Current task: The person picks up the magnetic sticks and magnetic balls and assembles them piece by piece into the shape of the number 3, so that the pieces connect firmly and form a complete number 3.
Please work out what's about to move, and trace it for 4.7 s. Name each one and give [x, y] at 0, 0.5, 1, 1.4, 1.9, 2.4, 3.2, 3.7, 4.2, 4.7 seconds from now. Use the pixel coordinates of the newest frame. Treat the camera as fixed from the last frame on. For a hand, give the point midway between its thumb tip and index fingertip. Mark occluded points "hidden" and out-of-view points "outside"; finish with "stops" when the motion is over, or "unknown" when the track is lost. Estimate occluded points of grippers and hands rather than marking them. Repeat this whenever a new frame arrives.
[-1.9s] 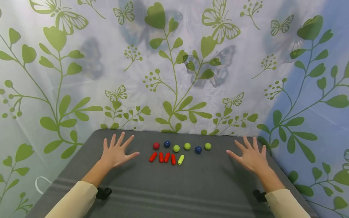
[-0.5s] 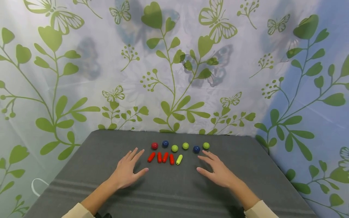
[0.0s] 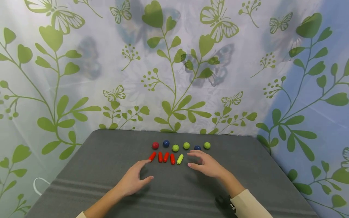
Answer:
lime green magnetic stick: [180, 159] [180, 159] [180, 159] [180, 159] [180, 160] [181, 163] [185, 175] [185, 184] [185, 191] [185, 195]
left hand: [155, 170] [161, 180] [165, 190] [166, 193] [166, 195] [166, 194] [174, 187] [180, 188] [184, 193] [184, 196]
right hand: [191, 160] [186, 159] [184, 158] [184, 158] [184, 160] [186, 164] [190, 177] [191, 187] [191, 195] [191, 198]

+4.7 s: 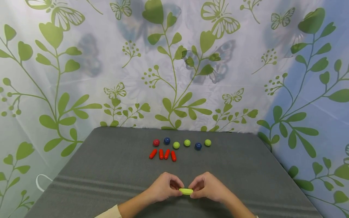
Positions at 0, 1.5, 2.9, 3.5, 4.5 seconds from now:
green magnetic ball: [208, 142] [208, 142] [207, 143] [208, 150] [203, 183]
right hand: [192, 194] [210, 148] [210, 142] [209, 150] [204, 183]

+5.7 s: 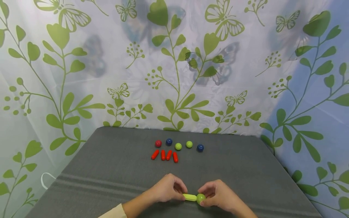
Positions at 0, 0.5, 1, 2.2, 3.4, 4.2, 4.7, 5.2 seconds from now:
red magnetic ball: [158, 144] [158, 144] [158, 144] [158, 142] [169, 157] [179, 186] [180, 189] [180, 191]
left hand: [188, 197] [171, 157] [161, 142] [163, 143] [173, 158] [183, 188] [184, 192] [186, 193]

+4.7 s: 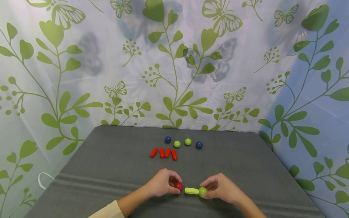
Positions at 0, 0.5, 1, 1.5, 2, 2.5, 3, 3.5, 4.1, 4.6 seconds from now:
left hand: [183, 190] [185, 191] [191, 192] stops
right hand: [204, 193] [203, 192] [204, 190] [204, 177] [204, 161] [206, 149] [200, 147] [184, 153] [175, 154] [175, 154]

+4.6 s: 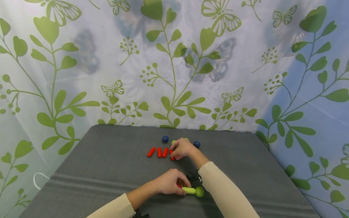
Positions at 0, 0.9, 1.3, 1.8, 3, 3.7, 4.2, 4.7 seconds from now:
red magnetic stick: [172, 154] [177, 154] [182, 154] [190, 159] [199, 177] stops
right hand: [173, 154] [178, 154] [182, 152] [191, 158] [200, 175] [200, 176] [202, 177] [202, 184]

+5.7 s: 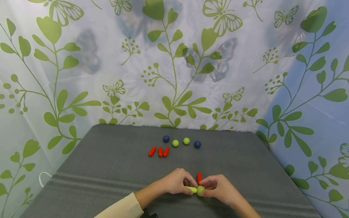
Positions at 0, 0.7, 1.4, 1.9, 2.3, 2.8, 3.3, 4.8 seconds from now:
blue magnetic ball: [166, 139] [166, 139] [166, 139] [166, 139] [166, 139] [166, 139] [166, 139] [190, 158]

